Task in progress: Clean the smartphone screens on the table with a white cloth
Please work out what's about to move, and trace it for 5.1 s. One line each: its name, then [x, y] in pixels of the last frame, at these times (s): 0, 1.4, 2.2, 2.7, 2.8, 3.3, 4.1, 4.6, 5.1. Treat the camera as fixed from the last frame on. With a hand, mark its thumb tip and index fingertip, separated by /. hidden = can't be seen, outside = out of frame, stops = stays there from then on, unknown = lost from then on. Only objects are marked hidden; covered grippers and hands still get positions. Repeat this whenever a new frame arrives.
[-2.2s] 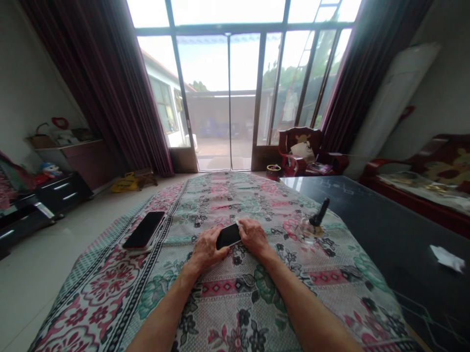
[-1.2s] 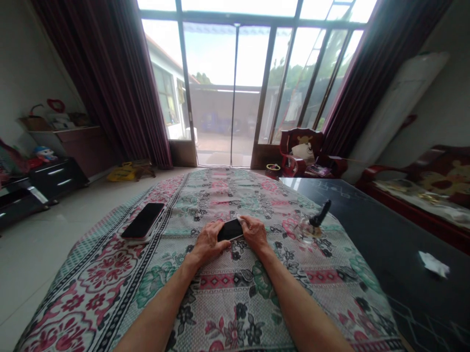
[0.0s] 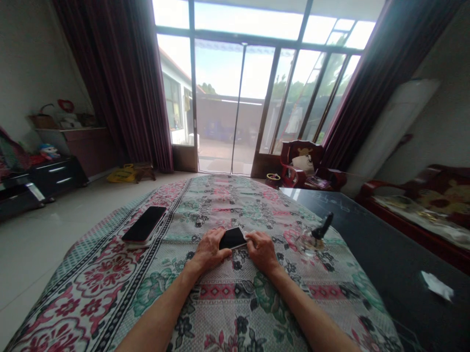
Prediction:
white cloth: [248, 239] [246, 240] [246, 230] [242, 237] [242, 234] [242, 231] [242, 229] [243, 227] [240, 232]
left hand: [229, 251]/[228, 234] [233, 249]/[228, 232] [233, 269]/[231, 233] [238, 264]/[229, 231] [238, 264]/[229, 230] [240, 263]/[228, 229] [240, 261]/[228, 229] [238, 260]/[230, 230] [235, 255]/[228, 228]
right hand: [250, 240]/[245, 238] [251, 242]/[245, 238] [249, 233]/[244, 229] [247, 241]/[241, 238] [247, 238]/[242, 235] [245, 235]/[240, 233] [245, 232]/[240, 229] [246, 229]/[242, 225] [244, 234]/[239, 232]

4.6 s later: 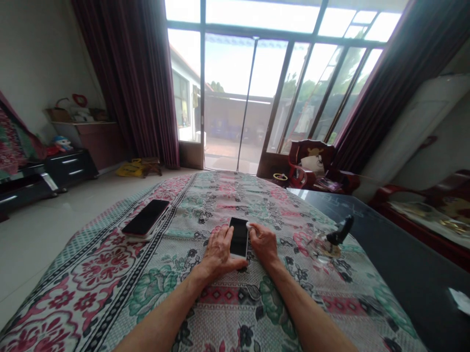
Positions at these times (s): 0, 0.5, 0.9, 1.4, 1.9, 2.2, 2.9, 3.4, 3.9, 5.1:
white-framed smartphone: [238, 237] [236, 234] [236, 234] [233, 229] [233, 236] [231, 233] [239, 238] [231, 235] [239, 239] [227, 224]
white cloth: [249, 226] [246, 231] [246, 232] [245, 235] [247, 230] [238, 232] [258, 223] [235, 234] [258, 221] [241, 223]
left hand: [243, 261]/[235, 228] [239, 255]/[233, 226] [238, 254]/[232, 225] [232, 246]/[231, 222] [238, 260]/[241, 253] [241, 257]/[238, 254] [237, 259]/[243, 222] [232, 251]/[236, 220] [243, 263]/[250, 228] [235, 236]/[241, 218]
right hand: [253, 228]/[247, 224] [250, 234]/[244, 231] [250, 234]/[244, 231] [248, 235]/[244, 233] [251, 231]/[247, 227] [244, 233]/[237, 231] [263, 225]/[259, 221] [243, 238]/[235, 237] [264, 225]/[257, 220] [247, 224]/[241, 219]

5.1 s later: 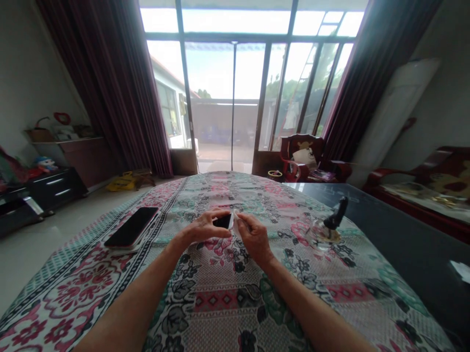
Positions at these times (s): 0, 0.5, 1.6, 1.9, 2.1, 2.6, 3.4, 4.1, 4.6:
white-framed smartphone: [219, 223] [218, 223] [215, 223] [219, 226] [219, 228] [218, 226] [219, 228] [214, 231] [200, 230]
white cloth: [234, 220] [234, 220] [230, 225] [236, 222] [237, 221] [235, 226] [237, 227] [245, 226] [245, 226]
left hand: [229, 234]/[234, 214] [229, 235]/[233, 214] [226, 234]/[229, 214] [232, 241]/[234, 219] [232, 243]/[236, 222] [231, 240]/[233, 220] [232, 244]/[236, 223] [229, 252]/[234, 224] [224, 227]/[214, 214]
right hand: [240, 220]/[234, 215] [238, 221]/[232, 219] [234, 227]/[227, 224] [241, 222]/[234, 219] [242, 220]/[235, 218] [239, 224]/[232, 221] [241, 223]/[234, 220] [252, 216]/[247, 215] [252, 216]/[247, 215]

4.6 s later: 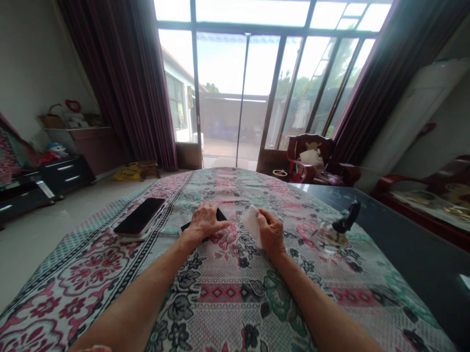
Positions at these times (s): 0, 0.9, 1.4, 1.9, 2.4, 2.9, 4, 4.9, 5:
white-framed smartphone: [206, 224] [200, 233] [204, 237] [206, 233] [207, 236] [211, 242] stops
white cloth: [251, 223] [249, 223] [251, 222] [259, 213] [269, 225] [219, 231] [214, 224] [235, 219] [234, 220]
left hand: [229, 223]/[220, 209] [209, 206]/[204, 210] [216, 214]/[210, 213] [203, 211]/[206, 209] [202, 223]/[204, 212] [205, 226]/[208, 216] stops
right hand: [259, 214]/[253, 212] [254, 215]/[250, 213] [257, 213]/[253, 211] [267, 208]/[262, 203] [271, 231]/[263, 224] [221, 241]/[212, 235] [216, 231]/[208, 230] [235, 221]/[229, 217] [228, 222]/[221, 218]

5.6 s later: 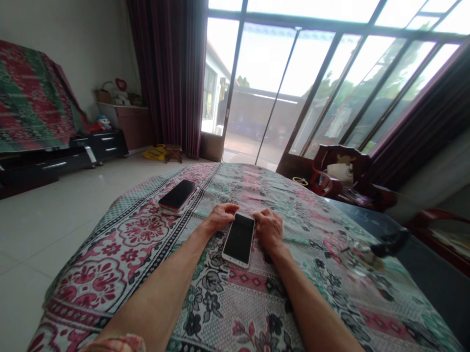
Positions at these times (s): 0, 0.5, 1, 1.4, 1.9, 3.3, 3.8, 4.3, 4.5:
white-framed smartphone: [239, 239] [238, 238] [239, 236] [239, 238] [236, 234] [309, 237] [304, 239] stops
white cloth: [250, 220] [243, 222] [259, 246] [289, 272] stops
right hand: [256, 217]/[250, 215] [248, 233]/[238, 227] [267, 258]/[254, 259] [267, 235]/[256, 231] [243, 236]/[251, 218] [316, 254]/[318, 228] [308, 260]/[310, 233] stops

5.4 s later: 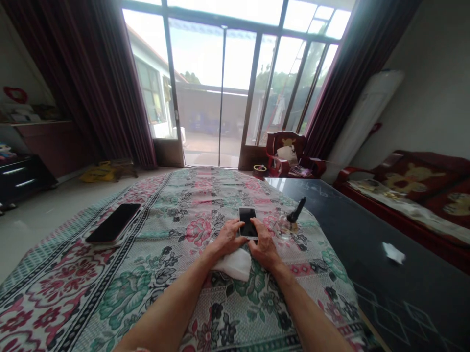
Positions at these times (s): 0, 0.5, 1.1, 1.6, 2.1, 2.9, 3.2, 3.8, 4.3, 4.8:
black smartphone: [115, 223] [115, 223] [118, 219] [122, 219] [121, 220] [198, 230] [200, 231] [200, 229] stops
left hand: [244, 237]/[247, 225] [212, 237]/[217, 230] [120, 229]/[104, 220] [124, 231]/[107, 221] [118, 232]/[104, 220] [206, 248]/[191, 225] [206, 251]/[194, 226] [202, 248]/[195, 224] stops
right hand: [253, 239]/[250, 218] [241, 241]/[235, 238] [164, 225]/[158, 216] [139, 211]/[141, 201] [140, 207]/[139, 200] [206, 216]/[203, 210] [214, 218]/[210, 212] stops

